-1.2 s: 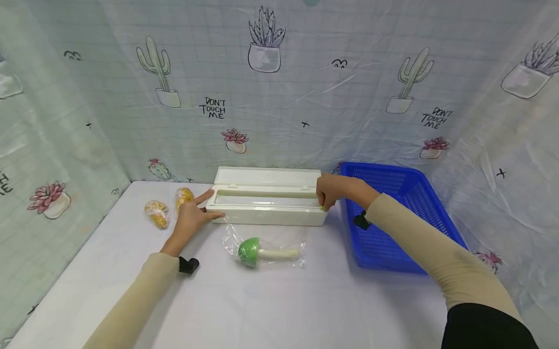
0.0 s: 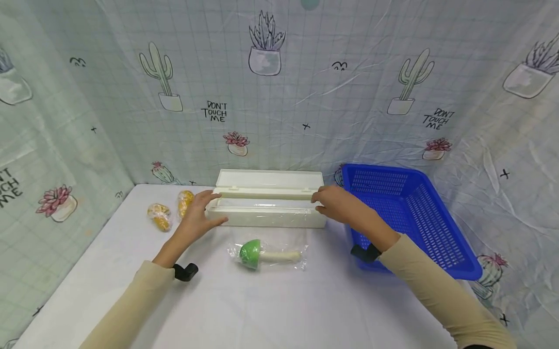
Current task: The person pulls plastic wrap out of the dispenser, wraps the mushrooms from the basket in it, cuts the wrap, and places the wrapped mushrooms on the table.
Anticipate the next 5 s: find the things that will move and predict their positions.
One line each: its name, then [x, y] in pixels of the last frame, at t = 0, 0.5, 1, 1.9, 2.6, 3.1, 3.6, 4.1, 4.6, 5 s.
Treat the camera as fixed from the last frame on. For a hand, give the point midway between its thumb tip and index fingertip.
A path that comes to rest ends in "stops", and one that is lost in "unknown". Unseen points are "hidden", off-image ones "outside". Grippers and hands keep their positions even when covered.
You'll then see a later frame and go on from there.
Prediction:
clear plastic wrap sheet: [269, 242] [244, 236] [246, 242] [252, 244] [257, 248] [262, 248] [281, 243] [280, 243] [271, 244] [269, 244]
left hand: [221, 208] [228, 215] [241, 234] [245, 242] [253, 256] [256, 264] [255, 260] [262, 243] [265, 236] [257, 242]
right hand: [311, 212] [252, 254] [250, 253] [252, 251] [254, 250] [259, 249] [294, 220] [294, 231] [280, 253] [277, 258]

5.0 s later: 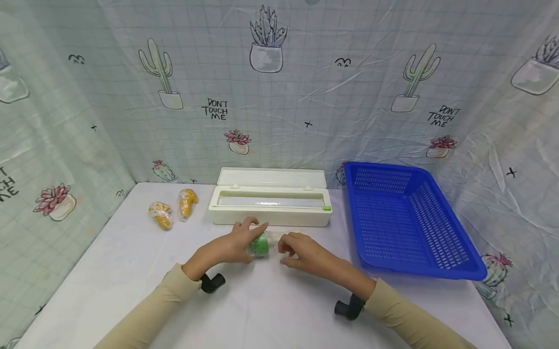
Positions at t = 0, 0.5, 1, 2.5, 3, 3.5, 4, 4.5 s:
green-capped toy mushroom: [266, 246] [268, 246] [271, 244] [269, 247] [265, 246] [266, 244] [267, 236] [266, 234]
right hand: [279, 257] [277, 251] [278, 245] [277, 236] [270, 252] [272, 255] [282, 243] [288, 239]

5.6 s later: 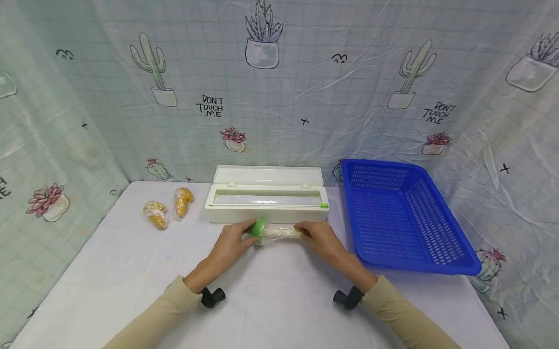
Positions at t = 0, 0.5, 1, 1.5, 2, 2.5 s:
green-capped toy mushroom: [272, 232] [262, 233] [243, 230] [220, 227] [202, 226] hidden
clear plastic wrap sheet: [276, 233] [266, 233] [247, 231] [223, 229] [206, 228] hidden
left hand: [256, 231] [243, 234] [222, 231] [198, 228] [182, 224] unknown
right hand: [296, 233] [286, 235] [267, 233] [245, 233] [225, 236] unknown

